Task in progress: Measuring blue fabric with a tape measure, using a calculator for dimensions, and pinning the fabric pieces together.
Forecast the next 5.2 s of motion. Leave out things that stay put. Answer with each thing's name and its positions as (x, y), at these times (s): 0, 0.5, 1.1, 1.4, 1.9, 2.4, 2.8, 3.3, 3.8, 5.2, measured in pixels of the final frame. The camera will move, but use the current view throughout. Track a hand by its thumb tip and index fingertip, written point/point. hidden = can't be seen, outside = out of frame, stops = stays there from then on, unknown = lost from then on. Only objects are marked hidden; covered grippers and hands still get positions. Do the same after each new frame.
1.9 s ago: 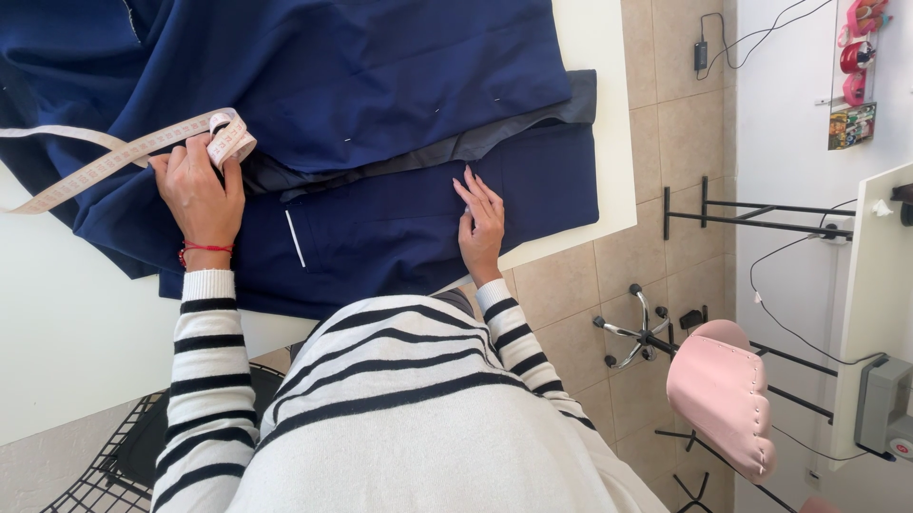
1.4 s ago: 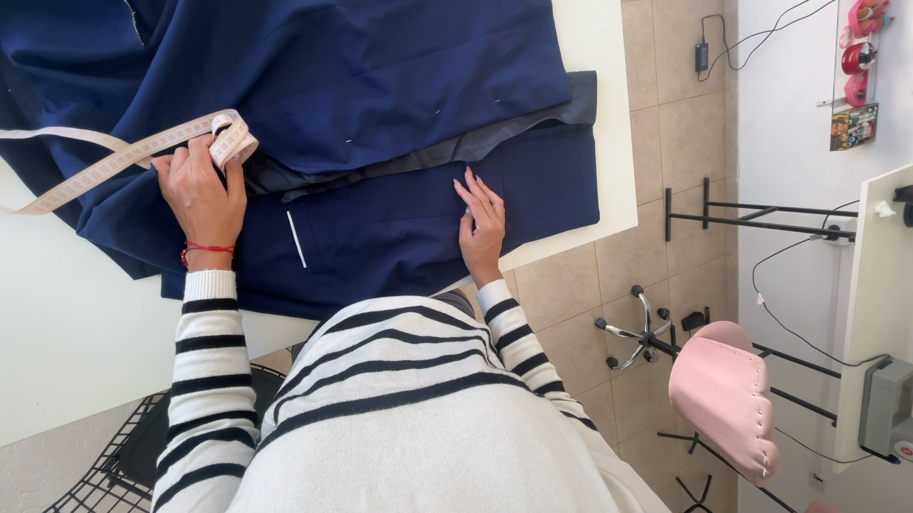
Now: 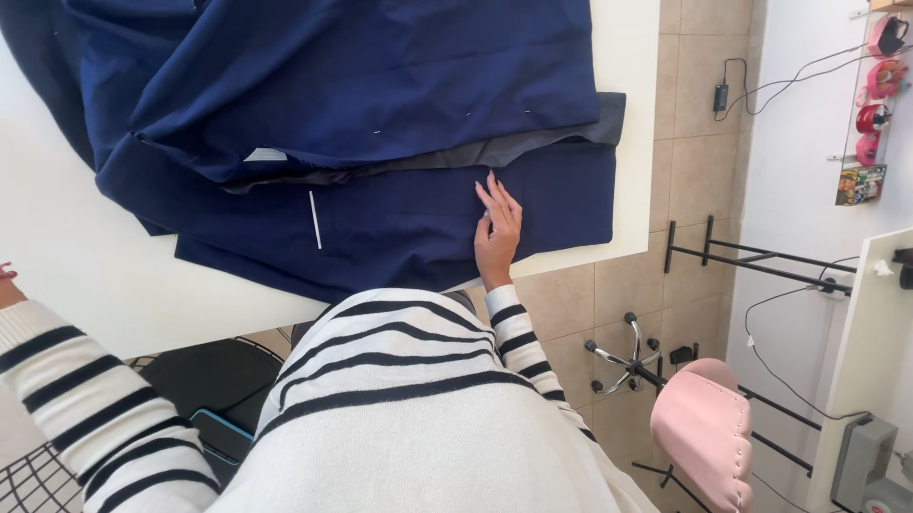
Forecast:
pale pink tape measure: (151, 141) (25, 189) outside stops
navy blue jacket: (364, 121) (364, 121) (343, 130) (343, 131) (346, 122) (343, 127) (331, 119) (329, 105) (340, 116) (343, 129)
right hand: (489, 212)/(475, 186) (488, 209)/(479, 185) (413, 170)/(377, 143) (414, 168)/(377, 143) (343, 179)/(319, 148) (313, 68)/(333, 88) (320, 83)/(304, 82) (338, 172)/(305, 161) (327, 178)/(305, 171) (503, 135)/(494, 117)

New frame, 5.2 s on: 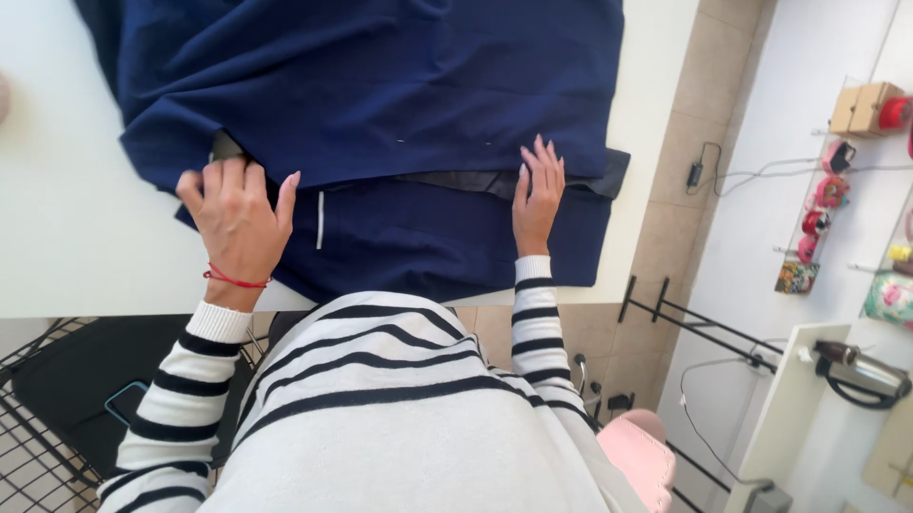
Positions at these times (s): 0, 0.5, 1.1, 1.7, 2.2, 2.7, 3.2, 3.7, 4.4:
navy blue jacket: (385, 125) (405, 97) (675, 236) stops
left hand: (296, 172)/(259, 184) (235, 151)/(203, 171) (599, 255)/(594, 257) (733, 248)/(734, 248) (861, 244)/(868, 249) (889, 236)/(898, 240) outside (911, 169)/(912, 172) (905, 170)/(906, 172)
right hand: (526, 167)/(522, 148) (579, 205)/(600, 188) (558, 375)/(573, 371) (625, 330)/(621, 325) (744, 375)/(723, 371) (769, 319)/(759, 320) (885, 259)/(883, 260) (881, 257)/(878, 256) (877, 259)/(874, 257)

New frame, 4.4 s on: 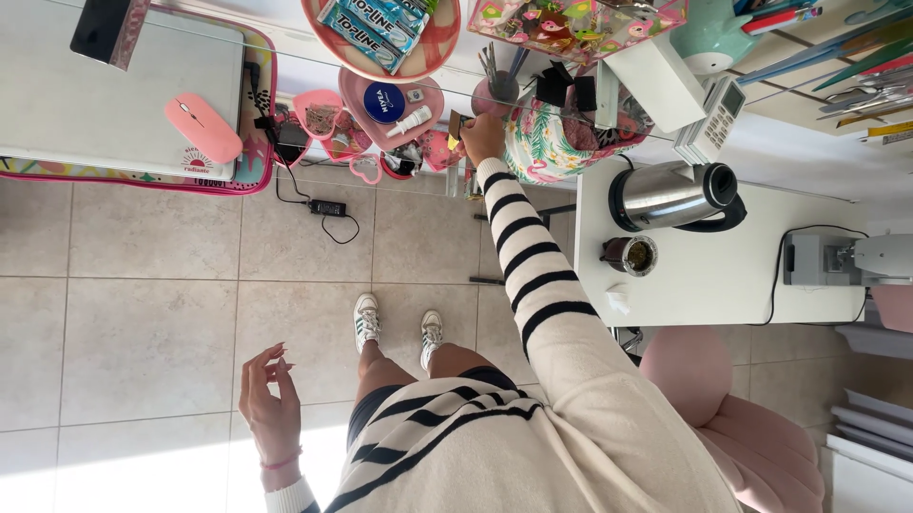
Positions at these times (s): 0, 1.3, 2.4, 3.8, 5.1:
left hand: (278, 361)/(281, 352) outside outside outside outside
right hand: (463, 125)/(458, 138) outside outside outside outside

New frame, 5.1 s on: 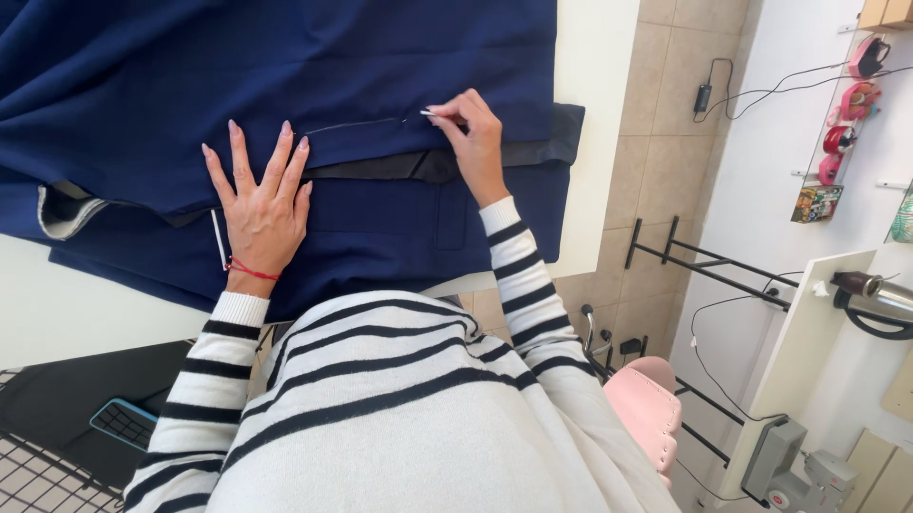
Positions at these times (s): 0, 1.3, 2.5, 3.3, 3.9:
navy blue jacket: (307, 114) (307, 114) (307, 114) (307, 114) (263, 100)
small white tailor's chalk: (427, 113) (461, 118) (530, 116) (508, 126) (193, 223)
left hand: (313, 178)/(308, 139) (445, 171)/(442, 121) (450, 172)/(449, 122) (201, 178)/(157, 137) (95, 222)/(90, 212)
right hand: (430, 113)/(430, 113) (464, 118)/(466, 116) (531, 118)/(535, 119) (509, 128)/(510, 133) (200, 223)/(197, 223)

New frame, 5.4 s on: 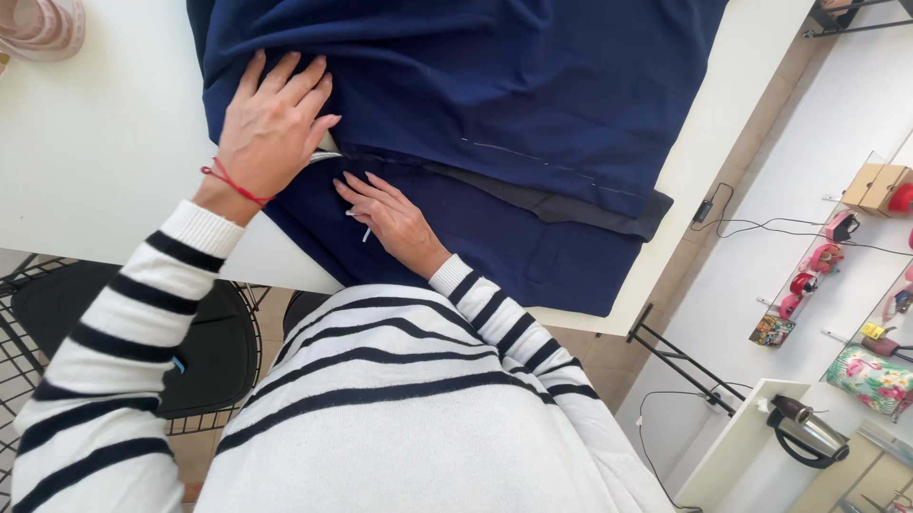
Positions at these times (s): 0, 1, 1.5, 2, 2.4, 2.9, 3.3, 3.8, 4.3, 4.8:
navy blue jacket: (456, 121) (458, 115) (456, 117) (456, 117) (456, 117) (456, 117) (456, 117) (456, 117) (494, 148) (470, 109)
small white tailor's chalk: (351, 214) (327, 111) (356, 118) (381, 120) (414, 123) (446, 132) (467, 140) (647, 232) (664, 207) (681, 182)
left hand: (336, 116)/(331, 77) (320, 103)/(310, 86) (314, 101)/(312, 88) (339, 114)/(314, 87) (336, 113)/(314, 88) (336, 115)/(314, 88) (333, 113)/(312, 86) (385, 166)/(419, 136) (383, 113)/(407, 108) (375, 34)/(374, 25)
right hand: (350, 213)/(354, 214) (332, 113)/(334, 112) (363, 119)/(368, 126) (387, 118)/(396, 135) (420, 125)/(425, 134) (451, 135)/(455, 142) (474, 141)/(478, 151) (655, 234)/(655, 225) (628, 233)/(637, 202) (662, 139)/(673, 143)

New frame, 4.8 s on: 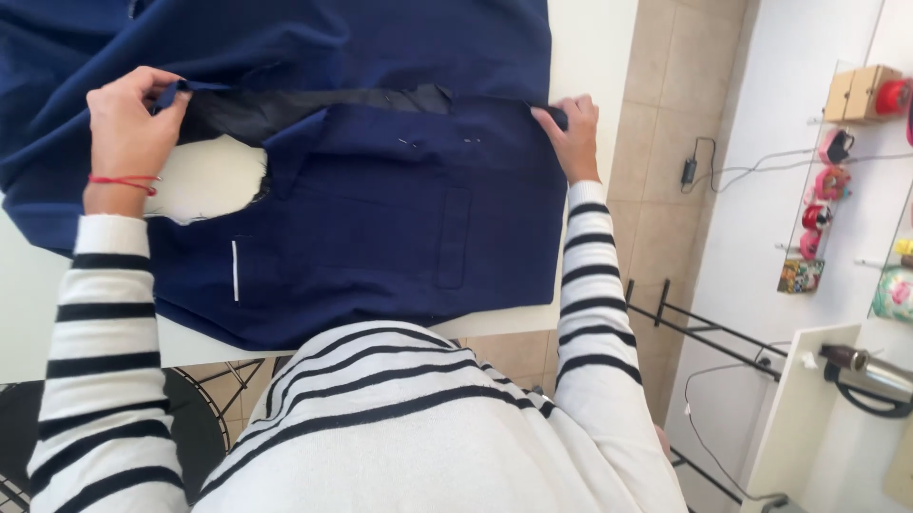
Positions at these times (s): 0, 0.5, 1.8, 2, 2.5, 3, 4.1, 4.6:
small white tailor's chalk: (572, 147) (583, 118) (329, 168) (296, 132) (252, 135) (305, 132) (368, 138) (403, 143)
left hand: (186, 93)/(182, 85) (278, 130)/(279, 96) (269, 138)/(274, 121) (291, 148)/(256, 92) (282, 154)/(225, 75) (295, 148)/(224, 69) (302, 128)/(223, 67) (302, 129)/(225, 71)
right hand: (534, 110)/(550, 110) (568, 107)/(576, 112) (329, 175)/(336, 174) (297, 132)/(293, 127) (256, 134)/(259, 137) (310, 133)/(306, 132) (373, 139)/(373, 144) (408, 144)/(408, 148)

